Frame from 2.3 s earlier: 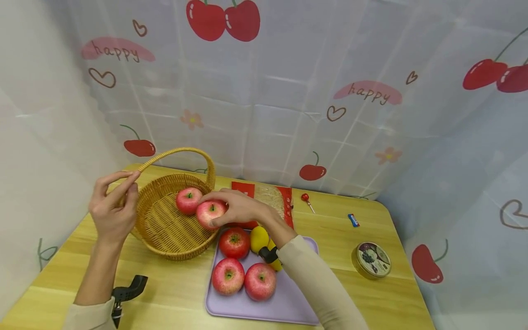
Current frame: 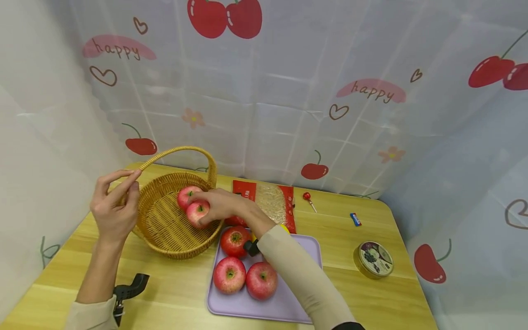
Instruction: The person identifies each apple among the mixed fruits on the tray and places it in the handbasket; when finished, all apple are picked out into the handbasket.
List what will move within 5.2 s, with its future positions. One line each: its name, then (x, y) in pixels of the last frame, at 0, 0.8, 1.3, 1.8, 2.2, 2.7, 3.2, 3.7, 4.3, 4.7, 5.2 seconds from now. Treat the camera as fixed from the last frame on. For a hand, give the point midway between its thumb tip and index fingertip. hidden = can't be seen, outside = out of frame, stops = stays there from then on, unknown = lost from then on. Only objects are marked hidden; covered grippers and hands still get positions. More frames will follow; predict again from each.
right hand: (195, 214) (193, 217) (193, 217) (195, 214) (196, 214) (198, 212) (201, 206) (207, 209) (227, 229) (232, 241) (233, 245)

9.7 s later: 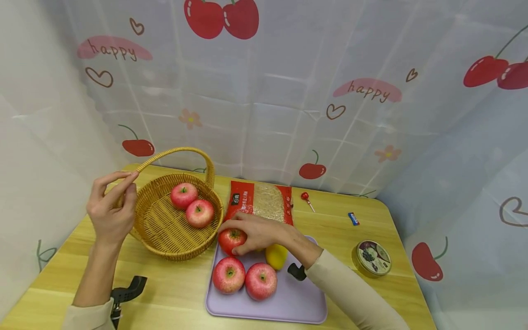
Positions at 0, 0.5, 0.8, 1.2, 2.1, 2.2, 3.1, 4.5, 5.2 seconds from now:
dark red apple: (233, 240) (233, 238) (233, 237) (233, 235) (227, 230) (226, 229) (212, 225) (189, 230) (186, 233)
right hand: (228, 242) (228, 241) (229, 239) (228, 238) (222, 233) (221, 232) (206, 228) (183, 233) (180, 236)

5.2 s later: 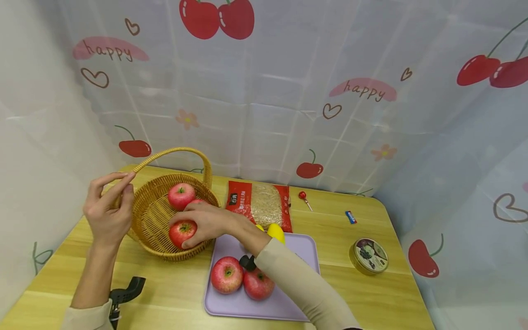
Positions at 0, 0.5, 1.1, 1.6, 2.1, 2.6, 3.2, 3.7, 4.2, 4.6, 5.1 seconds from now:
dark red apple: (184, 233) (189, 231) (190, 230) (189, 229) (190, 229) (191, 227) (193, 222) (192, 225) (192, 228) stops
right hand: (178, 236) (184, 235) (186, 233) (185, 233) (186, 234) (187, 231) (188, 225) (189, 227) stops

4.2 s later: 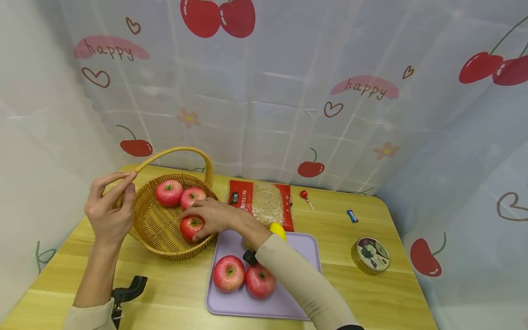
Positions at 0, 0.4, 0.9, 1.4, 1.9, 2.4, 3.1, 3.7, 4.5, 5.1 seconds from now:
right hand: (189, 229) (190, 228) (191, 229) (191, 229) (192, 225) (200, 222) (233, 245) (258, 271) (255, 289) (255, 293)

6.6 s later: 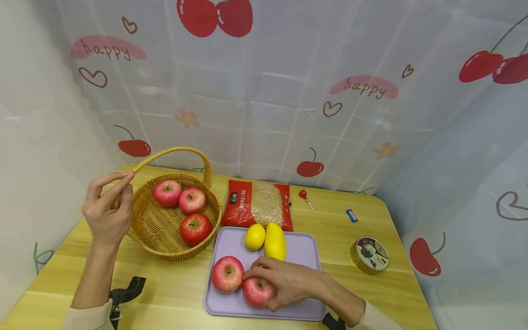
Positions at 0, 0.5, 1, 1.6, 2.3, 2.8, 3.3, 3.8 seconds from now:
pink apple: (258, 289) (258, 291) (258, 291) (257, 289) (255, 285) (248, 277) (239, 267) (230, 258)
right hand: (256, 294) (255, 296) (255, 295) (256, 294) (254, 288) (247, 281) (238, 271) (227, 260)

